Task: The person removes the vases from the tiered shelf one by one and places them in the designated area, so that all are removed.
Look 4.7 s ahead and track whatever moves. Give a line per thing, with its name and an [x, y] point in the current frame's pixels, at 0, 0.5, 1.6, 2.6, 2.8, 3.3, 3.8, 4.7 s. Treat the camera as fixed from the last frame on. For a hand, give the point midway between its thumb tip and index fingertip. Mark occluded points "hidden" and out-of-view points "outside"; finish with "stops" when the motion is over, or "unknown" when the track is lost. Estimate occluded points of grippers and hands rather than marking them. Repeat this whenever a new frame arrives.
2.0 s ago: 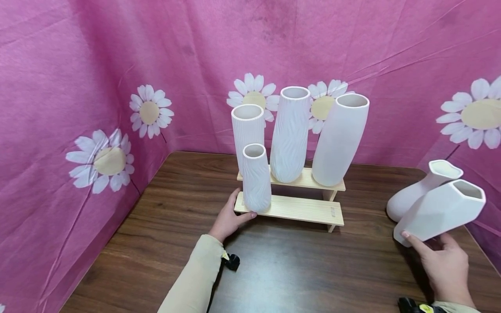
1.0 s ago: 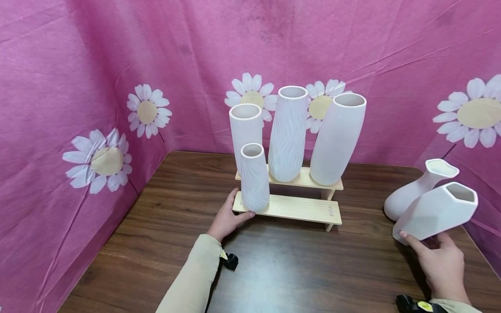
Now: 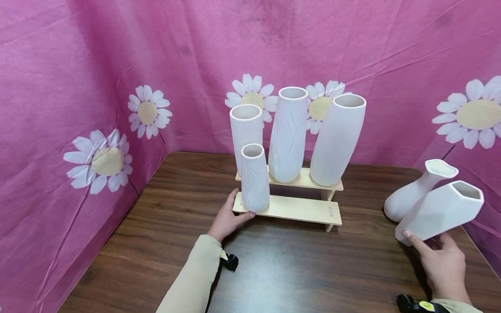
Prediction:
right hand: [425, 231] [426, 231] [425, 229] [439, 227] [440, 227] [446, 225] [451, 225] [475, 224]

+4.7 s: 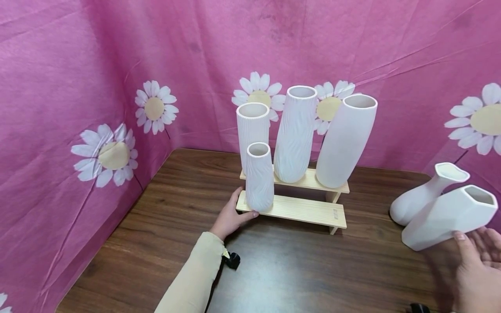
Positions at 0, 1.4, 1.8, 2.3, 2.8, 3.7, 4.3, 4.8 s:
right hand: [487, 233] [466, 229] [434, 216] [401, 204] [366, 197] [314, 196] [298, 196] [284, 201]

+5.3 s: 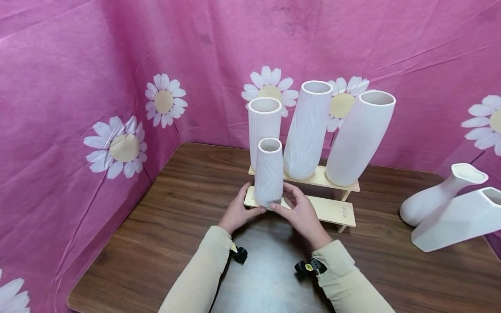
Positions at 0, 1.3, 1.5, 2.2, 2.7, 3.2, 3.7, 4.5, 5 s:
short white wavy-textured vase: [269, 173] [269, 173] [269, 172] [273, 174] [279, 176] [286, 179] [291, 183] [296, 185] [304, 189]
right hand: [283, 195] [277, 190] [277, 190] [279, 191] [284, 195] [291, 199] [296, 201] [301, 204] [308, 206]

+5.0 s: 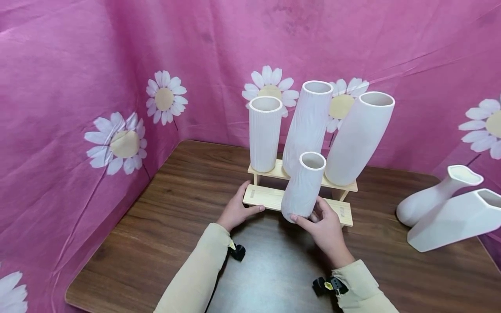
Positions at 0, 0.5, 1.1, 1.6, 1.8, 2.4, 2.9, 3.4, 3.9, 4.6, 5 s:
short white wavy-textured vase: [303, 188] [310, 191] [318, 193] [321, 195] [324, 196] [330, 198] [336, 201] [344, 207] [354, 209] [370, 215] [380, 219]
right hand: [306, 205] [313, 210] [320, 212] [323, 215] [324, 215] [330, 219] [336, 222] [343, 228] [351, 230] [366, 236] [375, 241]

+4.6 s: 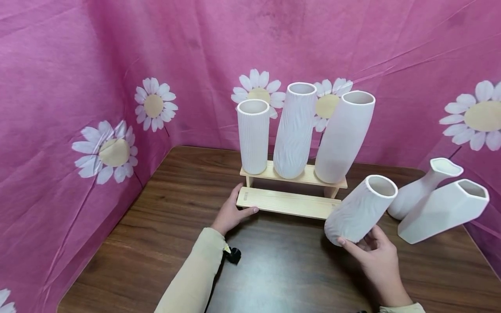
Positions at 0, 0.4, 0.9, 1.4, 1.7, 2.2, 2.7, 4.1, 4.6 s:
short white wavy-textured vase: [359, 210] [370, 214] [382, 220] [387, 222] [389, 224] [401, 227] [416, 233] [439, 245] [446, 249]
right hand: [357, 231] [365, 236] [376, 239] [381, 242] [386, 245] [394, 248] [404, 258] [428, 263] [436, 265]

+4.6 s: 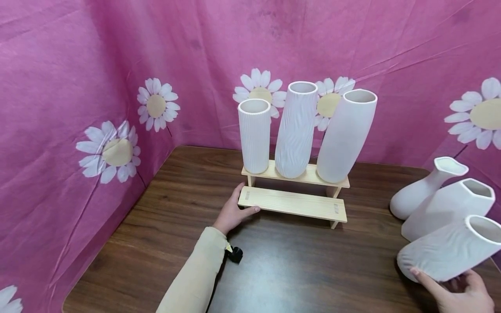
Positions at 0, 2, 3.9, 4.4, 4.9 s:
short white wavy-textured vase: [450, 250] [460, 253] [463, 247] stops
right hand: [440, 265] [454, 267] [460, 264] unknown

